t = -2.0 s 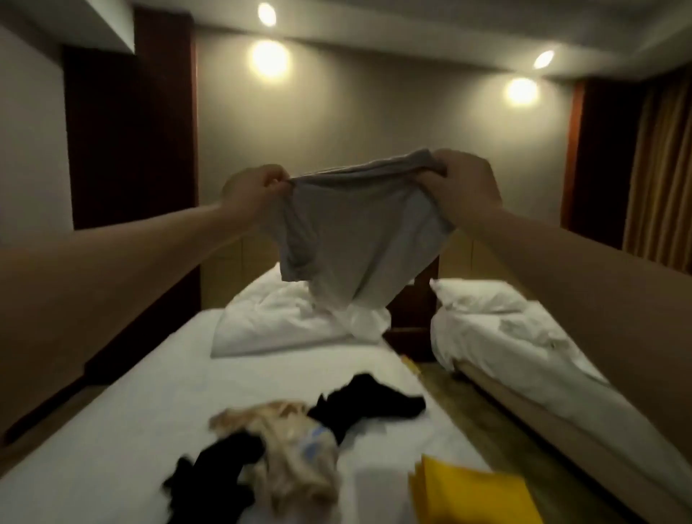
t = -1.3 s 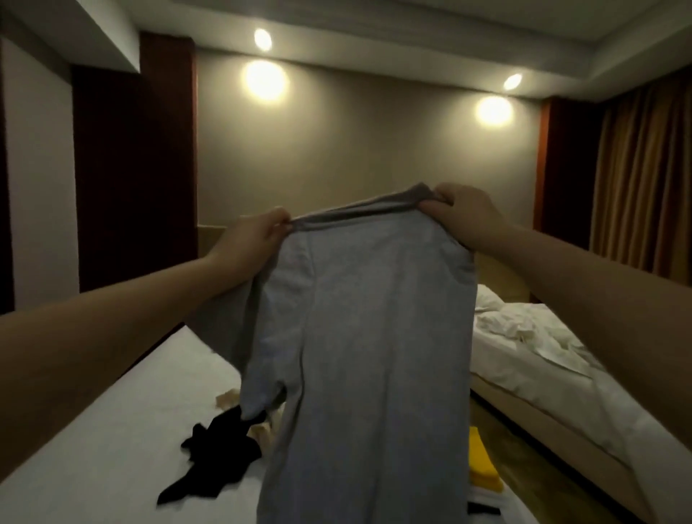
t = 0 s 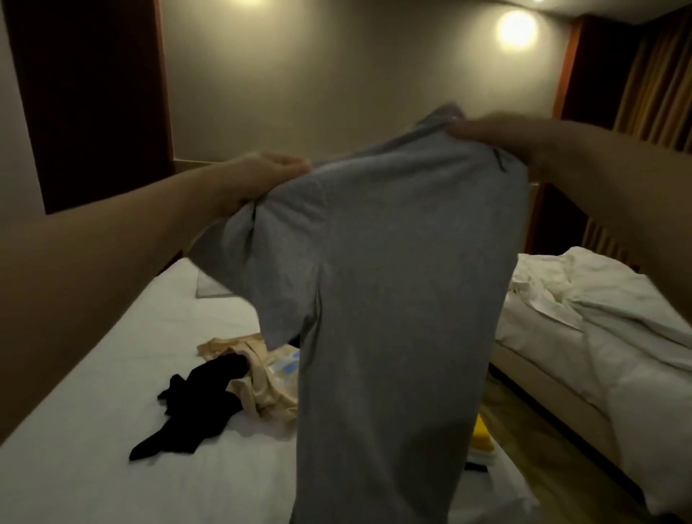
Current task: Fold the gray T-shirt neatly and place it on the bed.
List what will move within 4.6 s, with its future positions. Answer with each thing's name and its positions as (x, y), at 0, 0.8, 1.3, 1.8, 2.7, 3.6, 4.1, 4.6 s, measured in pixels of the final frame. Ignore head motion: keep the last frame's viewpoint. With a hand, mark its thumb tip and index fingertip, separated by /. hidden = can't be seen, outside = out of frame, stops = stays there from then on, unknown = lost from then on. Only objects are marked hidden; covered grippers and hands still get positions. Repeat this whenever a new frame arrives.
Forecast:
gray T-shirt: (389, 303) (348, 177) outside outside outside outside outside outside
left hand: (316, 167)/(319, 179) (278, 146)/(283, 151) outside outside outside outside outside outside
right hand: (429, 127)/(437, 157) (413, 129)/(410, 135) outside outside outside outside outside outside

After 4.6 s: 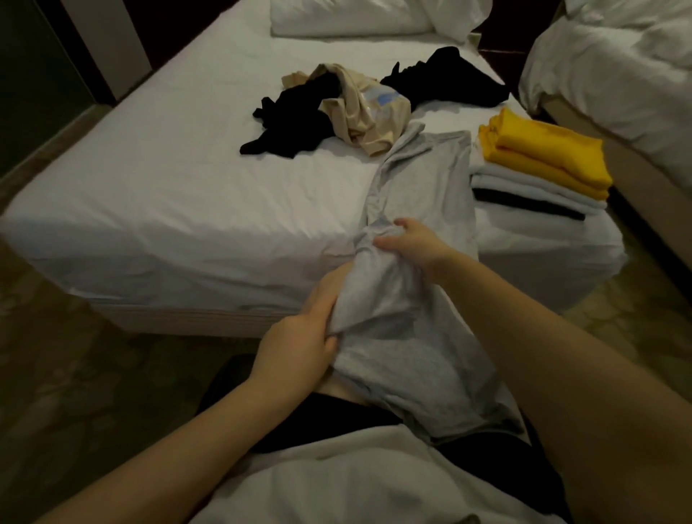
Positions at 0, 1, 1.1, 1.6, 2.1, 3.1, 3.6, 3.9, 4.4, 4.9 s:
gray T-shirt: (413, 303) (408, 273) (411, 260) (405, 227) (404, 197) (406, 234) (410, 276) (418, 293) (404, 279) (416, 318)
beige printed T-shirt: (362, 106) (362, 106) (362, 106) (362, 106) (350, 98) stops
left hand: (340, 326)/(343, 268) (397, 219)/(392, 206) (395, 197)/(393, 187) (404, 160)/(398, 146) (360, 135)/(357, 114) (374, 182)/(372, 172) (316, 316)/(376, 301) (337, 343)/(379, 328) (339, 331)/(342, 331) (336, 392)/(360, 376)
right hand: (371, 237)/(387, 224) (404, 193)/(408, 184) (412, 186)/(415, 178) (410, 159)/(409, 150) (397, 147)/(398, 134) (418, 212)/(413, 203) (449, 344)/(425, 334) (471, 460)/(442, 386) (466, 389)/(438, 367) (459, 439)/(472, 400)

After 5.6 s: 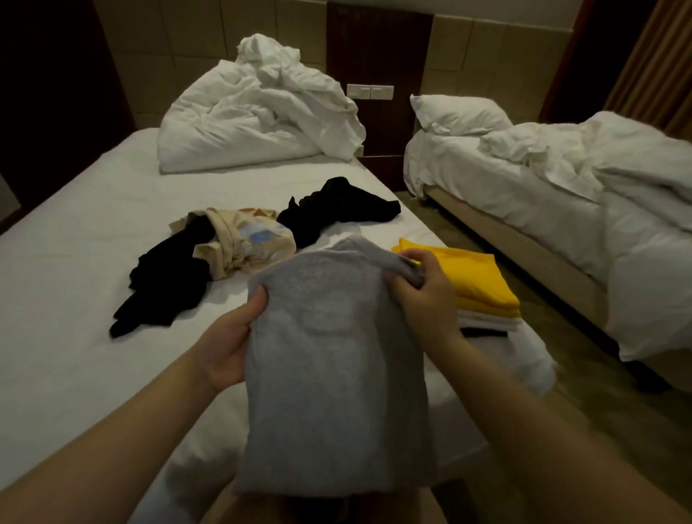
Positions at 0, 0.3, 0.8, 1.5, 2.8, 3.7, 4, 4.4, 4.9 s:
gray T-shirt: (337, 373) (321, 366) (330, 373) (335, 421) (324, 342) (326, 349) (327, 347) (363, 291) (471, 257)
left hand: (279, 289)/(312, 300) (269, 302)/(298, 311) (298, 399)/(271, 364) (264, 497)/(255, 445) (266, 304)/(261, 294) (314, 341)/(299, 314) (288, 349)/(271, 317) (302, 288)/(288, 252) (428, 252)/(415, 226)
right hand: (385, 269)/(396, 255) (355, 304)/(365, 292) (368, 333)/(391, 315) (410, 482)/(422, 426) (363, 314)/(388, 279) (336, 339)/(358, 309) (359, 340)/(375, 310) (404, 285)/(410, 246) (502, 264)/(508, 239)

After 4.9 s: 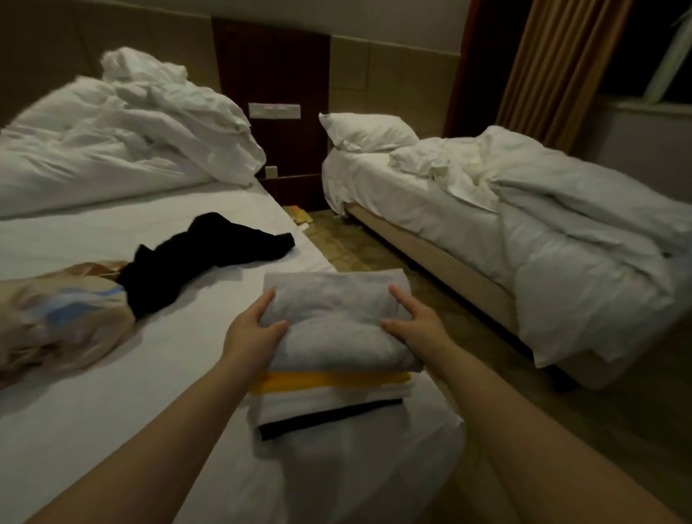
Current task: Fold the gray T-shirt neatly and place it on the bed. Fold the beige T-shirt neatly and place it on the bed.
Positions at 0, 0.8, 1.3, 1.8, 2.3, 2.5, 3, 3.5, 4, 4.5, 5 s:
beige printed T-shirt: (63, 319) (63, 319) (63, 319) (63, 319) (63, 319) (61, 310) outside outside outside hidden hidden
left hand: (287, 318)/(272, 282) (308, 277)/(306, 244) (304, 310)/(301, 293) (31, 340)/(39, 334) outside outside outside unknown
right hand: (381, 320)/(389, 284) (343, 294)/(349, 276) (311, 313)/(323, 296) (136, 324)/(135, 324) outside outside/(11, 339) outside unknown

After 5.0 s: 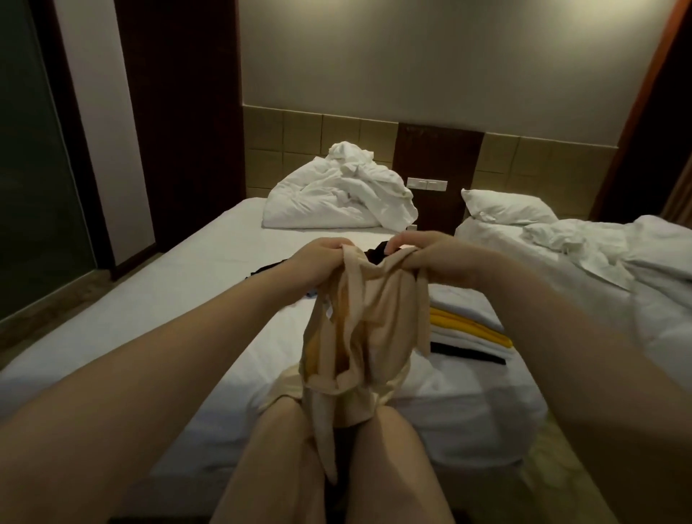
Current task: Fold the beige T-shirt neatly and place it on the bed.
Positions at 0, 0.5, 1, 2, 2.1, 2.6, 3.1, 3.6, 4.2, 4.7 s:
beige printed T-shirt: (359, 335) (346, 334) (327, 339) (321, 224) (322, 224) (336, 246) (364, 256) (448, 296) (427, 289) (412, 294)
left hand: (357, 256)/(362, 268) (342, 248)/(348, 266) (330, 248)/(330, 267) (234, 115)/(242, 125) (233, 97)/(243, 119) (277, 53)/(289, 90) (298, 66)/(319, 104) (402, 184)/(402, 193) (413, 275)/(380, 261) (366, 206)/(381, 205)
right hand: (392, 264)/(383, 260) (366, 245)/(359, 248) (324, 244)/(320, 252) outside/(439, 3) (427, 6)/(437, 21) (447, 67)/(443, 84) (477, 69)/(473, 81) (463, 71)/(453, 81) (467, 81)/(463, 92) (516, 110)/(509, 121)

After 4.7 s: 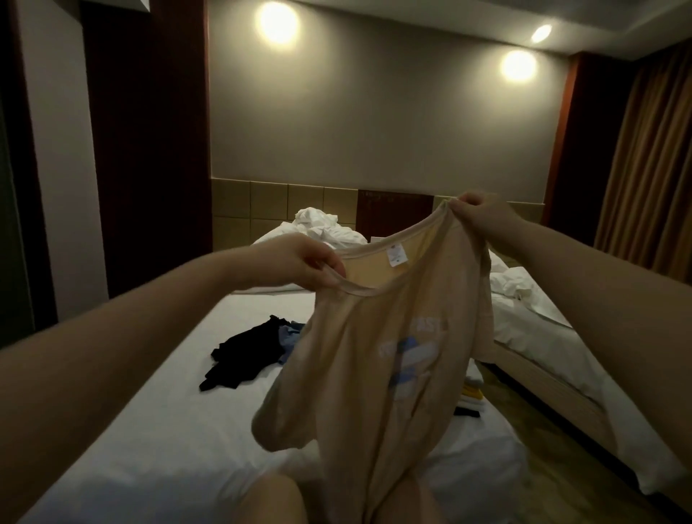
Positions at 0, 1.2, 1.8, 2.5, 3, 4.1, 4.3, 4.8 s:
beige printed T-shirt: (381, 357) (388, 372) (443, 375) (451, 355) (433, 349) (373, 452) (369, 444) (365, 448)
left hand: (333, 282)/(346, 281) (326, 282)/(341, 278) (386, 250)/(390, 248) (399, 207)/(386, 222) (380, 197)/(371, 219) (383, 294)/(385, 308) (393, 307)/(391, 304) (378, 308)/(394, 313)
right hand: (447, 198)/(444, 204) (449, 216)/(443, 225) (527, 224)/(522, 234) (549, 193)/(547, 205) (524, 197)/(518, 213) (385, 298)/(374, 313) (397, 297)/(376, 303) (372, 305)/(382, 289)

